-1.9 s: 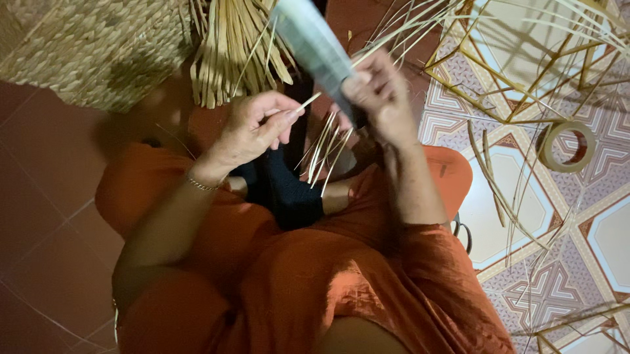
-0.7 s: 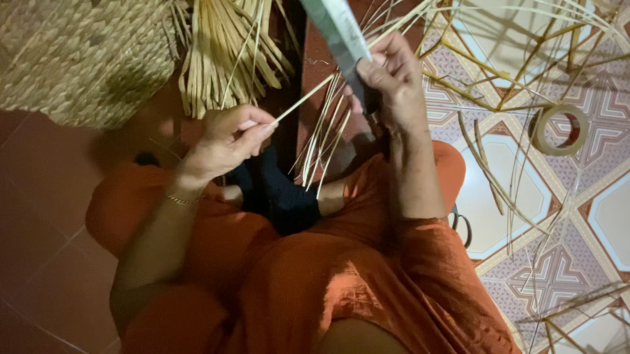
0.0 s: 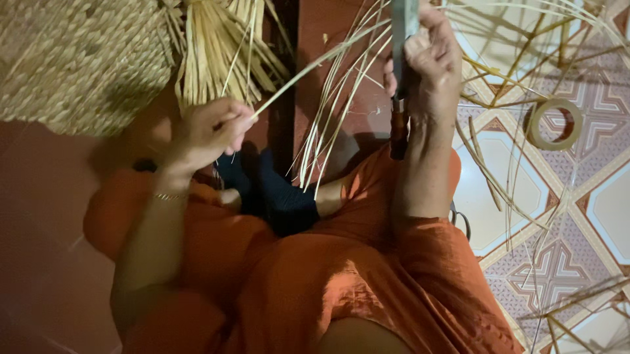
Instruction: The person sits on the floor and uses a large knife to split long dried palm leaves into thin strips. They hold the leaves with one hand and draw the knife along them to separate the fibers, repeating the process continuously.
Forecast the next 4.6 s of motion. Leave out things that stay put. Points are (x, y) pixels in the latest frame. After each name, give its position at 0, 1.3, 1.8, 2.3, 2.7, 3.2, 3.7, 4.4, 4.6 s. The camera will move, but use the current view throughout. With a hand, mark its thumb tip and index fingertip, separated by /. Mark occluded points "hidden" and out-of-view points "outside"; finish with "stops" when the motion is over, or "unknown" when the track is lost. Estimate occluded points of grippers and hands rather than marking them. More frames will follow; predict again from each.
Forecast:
large knife with wooden handle: (403, 49) (334, 59) (316, 67) (330, 67) (352, 58) (346, 63) (348, 63) (447, 58) (352, 61)
thin dried palm strip: (310, 67) (125, 84) (278, 83) (296, 91) (290, 100) (289, 102) (290, 104) (267, 94) (264, 83)
left hand: (248, 120)/(250, 125) (233, 64)/(221, 46) (270, 85)/(268, 89) (285, 101)/(286, 102) (276, 113)/(278, 115) (271, 118)/(275, 120) (270, 119)/(275, 121) (253, 108)/(252, 112) (258, 95)/(259, 97)
right hand: (404, 44)/(408, 17) (344, 68)/(337, 43) (330, 81)/(329, 55) (339, 78)/(343, 66) (360, 67)/(365, 56) (362, 70)/(367, 58) (366, 68)/(371, 60) (455, 44)/(461, 35) (363, 75)/(363, 57)

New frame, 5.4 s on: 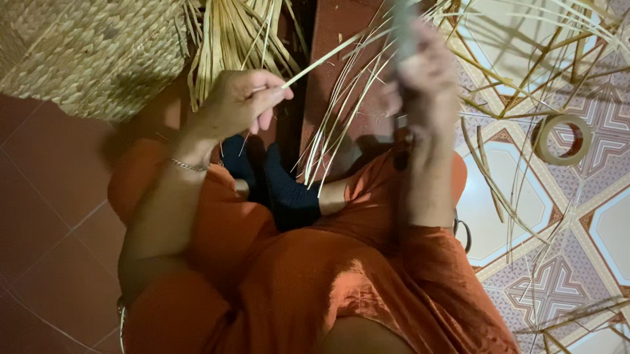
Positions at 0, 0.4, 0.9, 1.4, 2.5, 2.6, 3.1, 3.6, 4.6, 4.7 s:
large knife with wooden handle: (405, 59) (301, 93) (370, 57) (342, 72) (319, 80) (324, 79) (358, 62) (370, 56) (314, 83) (317, 80)
thin dried palm strip: (320, 61) (340, 66) (333, 81) (310, 89) (348, 64) (352, 65) (324, 88) (327, 88) (342, 68) (343, 68)
left hand: (279, 89)/(285, 98) (296, 96)/(297, 113) (296, 104)/(304, 114) (292, 103)/(300, 112) (298, 110)/(301, 115) (297, 113)/(302, 119) (289, 115)/(296, 123) (285, 118)/(291, 127) (297, 107)/(301, 117) (298, 111)/(300, 120)
right hand: (402, 66)/(407, 32) (321, 97)/(315, 84) (380, 64)/(384, 55) (355, 83)/(356, 67) (335, 88)/(334, 79) (343, 85)/(344, 75) (364, 71)/(365, 57) (375, 62)/(376, 57) (333, 87)/(334, 82) (337, 86)/(340, 81)

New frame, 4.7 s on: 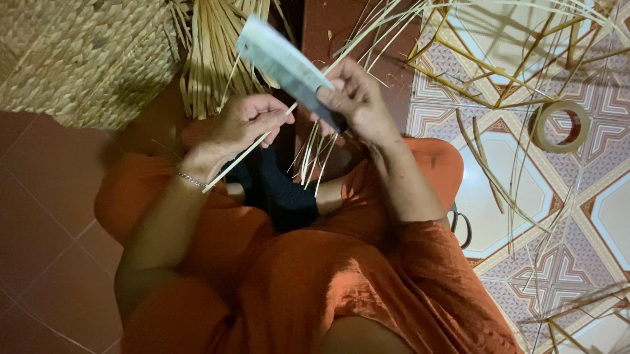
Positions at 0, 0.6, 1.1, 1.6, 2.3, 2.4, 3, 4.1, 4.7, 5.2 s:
large knife with wooden handle: (303, 83) (389, 48) (284, 105) (344, 64) (308, 80) (324, 73) (404, 51) (328, 71) (367, 57) (432, 56)
thin dried palm strip: (329, 69) (305, 76) (317, 70) (312, 92) (331, 70) (300, 97) (326, 84) (299, 95) (309, 92) (315, 87)
left hand: (286, 115)/(289, 123) (278, 111)/(280, 115) (289, 108)/(283, 101) (288, 114)/(286, 113) (283, 112)/(280, 111) (282, 113)/(280, 110) (269, 117)/(268, 117) (282, 101)/(280, 102) (275, 107)/(274, 108) (260, 112)/(260, 113)
right hand: (323, 87)/(326, 83) (393, 48)/(392, 20) (303, 106)/(300, 96) (352, 69)/(358, 57) (325, 86)/(325, 79) (338, 79)/(338, 72) (409, 47)/(415, 43) (344, 79)/(347, 67) (376, 65)/(384, 53) (443, 41)/(448, 35)

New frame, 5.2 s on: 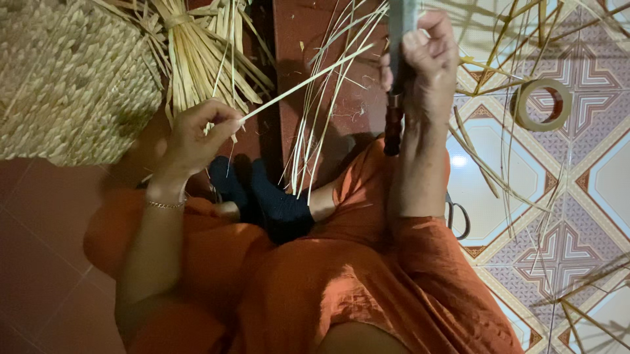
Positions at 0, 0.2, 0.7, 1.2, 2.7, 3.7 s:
large knife with wooden handle: (400, 49) (434, 45) (340, 53) (388, 48) (317, 63) (317, 65)
thin dried palm strip: (290, 91) (267, 65) (279, 72) (280, 62) (286, 93) (283, 89)
left hand: (239, 121)/(239, 122) (231, 107)/(231, 107) (241, 102)/(244, 101) (242, 96)/(249, 100) (261, 115)/(260, 116) (254, 105)/(259, 105)
right hand: (408, 34)/(413, 27) (445, 16)/(446, 8) (346, 58)/(349, 36) (384, 44)/(389, 2) (331, 66)/(332, 56) (327, 68)/(328, 59)

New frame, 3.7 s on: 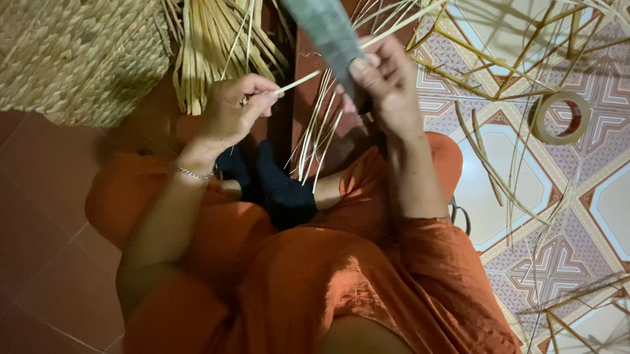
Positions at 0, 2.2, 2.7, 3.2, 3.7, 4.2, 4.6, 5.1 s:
large knife with wooden handle: (345, 57) (492, 59) (489, 57) (487, 55) (485, 51) stops
wider flat dried palm strip: hidden (333, 95) (328, 106) (334, 103) (338, 96) (350, 73) (360, 69) (323, 58)
left hand: (273, 93)/(277, 93) (325, 105)/(320, 105) (327, 107)/(323, 106) (324, 113)/(326, 116) (329, 107)/(328, 97) (322, 111)/(322, 109) (328, 100)/(330, 101) (243, 111)/(243, 104)
right hand: (355, 61)/(357, 51) (549, 24)/(518, 37) unknown

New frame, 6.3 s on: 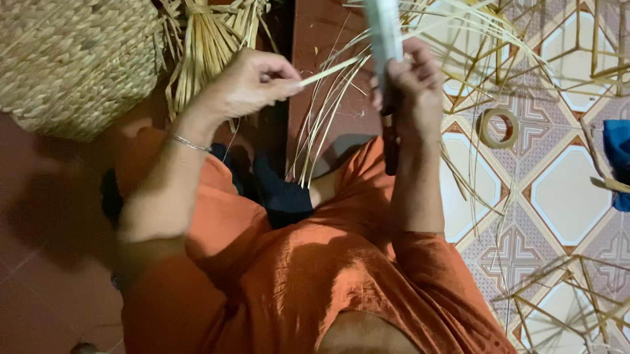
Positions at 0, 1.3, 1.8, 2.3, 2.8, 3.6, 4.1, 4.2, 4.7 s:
large knife with wooden handle: (388, 64) (396, 82) (391, 73) (341, 80) (384, 74) (374, 78) (412, 78) (422, 79) (462, 81)
wider flat dried palm strip: (354, 61) (431, 63) (408, 60) (375, 59) (346, 68) (312, 77) (275, 79) (263, 78) (244, 62)
left hand: (299, 86)/(297, 90) (272, 107)/(277, 105) (249, 79)/(252, 74) (305, 79)/(303, 83) (269, 80)/(270, 83) (280, 82)/(281, 86) (253, 81)/(253, 83) (249, 80)/(248, 83) (238, 64)/(239, 58)
right hand: (393, 60)/(393, 50) (402, 83)/(407, 77) (398, 73)/(405, 68) (347, 81)/(351, 73) (390, 74)/(395, 68) (379, 74)/(383, 69) (420, 69)/(425, 68) (428, 70)/(434, 67) (471, 73)/(472, 73)

